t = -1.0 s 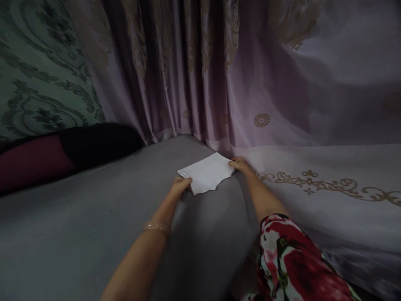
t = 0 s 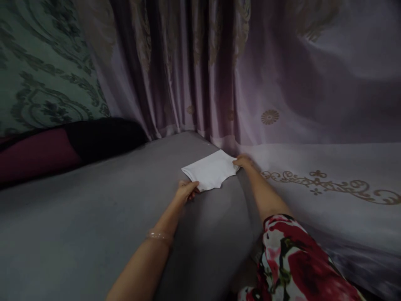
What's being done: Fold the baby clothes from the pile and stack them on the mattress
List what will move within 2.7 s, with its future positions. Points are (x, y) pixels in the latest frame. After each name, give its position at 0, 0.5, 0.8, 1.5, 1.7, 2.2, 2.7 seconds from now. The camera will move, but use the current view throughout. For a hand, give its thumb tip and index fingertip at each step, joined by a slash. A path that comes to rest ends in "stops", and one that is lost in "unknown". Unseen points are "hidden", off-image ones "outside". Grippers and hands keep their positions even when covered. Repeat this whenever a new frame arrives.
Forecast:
left hand: (198, 182)/(198, 190) (199, 183)/(199, 193) (200, 186)/(199, 195) (75, 241)/(69, 252) outside unknown

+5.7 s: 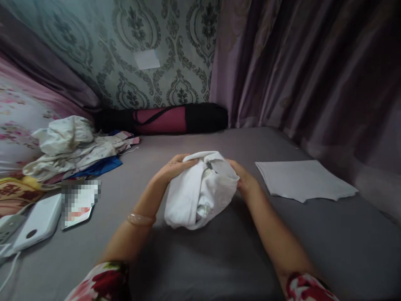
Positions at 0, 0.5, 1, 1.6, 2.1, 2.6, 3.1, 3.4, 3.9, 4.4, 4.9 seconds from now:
white baby shirt with bear print: (200, 189) (182, 198) (193, 187) (205, 192) (206, 194) (204, 195) (187, 192) (160, 169) (161, 152) (165, 180) (186, 159)
left hand: (199, 160)/(200, 161) (172, 163)/(171, 168) (176, 180)/(178, 177) (164, 176)/(168, 178) (192, 174)/(192, 176) (188, 177)/(187, 177) (161, 153)/(163, 153) (126, 108)/(122, 110) (134, 112)/(134, 113) (155, 126)/(151, 125) (156, 115)/(154, 116)

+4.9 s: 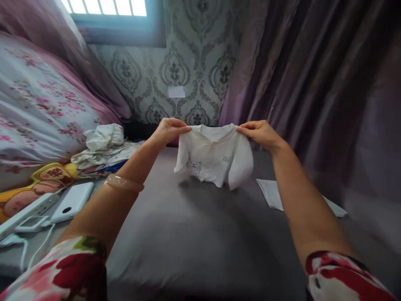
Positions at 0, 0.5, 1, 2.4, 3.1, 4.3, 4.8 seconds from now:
white baby shirt with bear print: (212, 156) (213, 155) (209, 159) (197, 215) (199, 209) (199, 189) (200, 187)
left hand: (192, 129)/(188, 129) (193, 126)/(191, 128) (197, 127)/(193, 128) (180, 157)/(171, 164) (189, 169)/(186, 172) (195, 159)/(192, 160) (195, 159)/(192, 157)
right hand: (236, 128)/(237, 132) (237, 122)/(236, 126) (231, 125)/(233, 129) (222, 157)/(225, 164) (213, 172)/(215, 174) (210, 160)/(210, 161) (218, 158)/(217, 159)

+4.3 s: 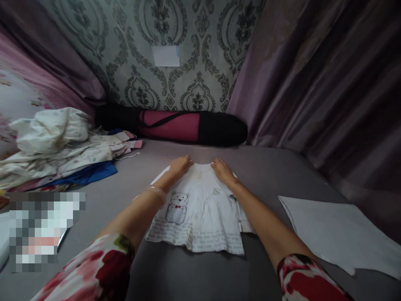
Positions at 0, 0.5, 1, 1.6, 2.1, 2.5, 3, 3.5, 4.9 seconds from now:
white baby shirt with bear print: (197, 206) (199, 202) (196, 196) (201, 201) (200, 202) (200, 202) (200, 202) (198, 200) (199, 197)
left hand: (193, 162)/(189, 162) (193, 162)/(188, 159) (224, 177)/(227, 173) (232, 181)/(228, 171) (230, 181)/(227, 174) (228, 182)/(228, 173) (222, 176)/(219, 170) (149, 202)/(143, 196) (126, 165)/(125, 166)
right hand: (213, 164)/(213, 163) (225, 163)/(223, 163) (246, 213)/(251, 208) (272, 195)/(265, 194) unknown

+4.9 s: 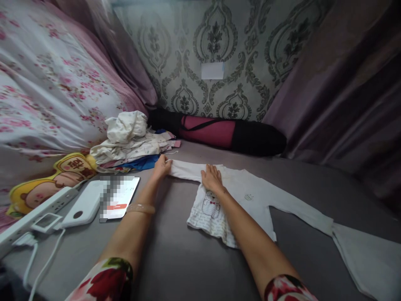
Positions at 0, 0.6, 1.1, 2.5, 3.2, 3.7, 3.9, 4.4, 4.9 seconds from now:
white baby shirt with bear print: (232, 201) (231, 206) (228, 202) (228, 202) (233, 204) (235, 209) stops
left hand: (170, 160)/(169, 161) (164, 163)/(160, 165) unknown
right hand: (203, 171)/(207, 166) (199, 172)/(204, 165) (266, 204)/(260, 203) (259, 248)/(251, 239) (248, 224)/(245, 224) (238, 243)/(229, 239) (243, 227)/(239, 209) (237, 208)/(238, 194) (236, 180)/(241, 174)

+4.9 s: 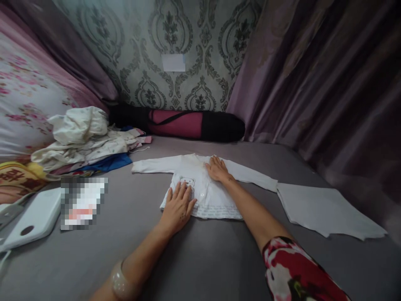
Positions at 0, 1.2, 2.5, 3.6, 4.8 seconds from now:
left hand: (195, 201)/(192, 188) (169, 195)/(165, 202) (154, 199)/(151, 207) (190, 203)/(189, 190) (204, 194)/(199, 181)
right hand: (207, 164)/(211, 158) (178, 175)/(182, 166) (156, 211)/(166, 193) (204, 237)/(201, 216) (212, 201)/(211, 186)

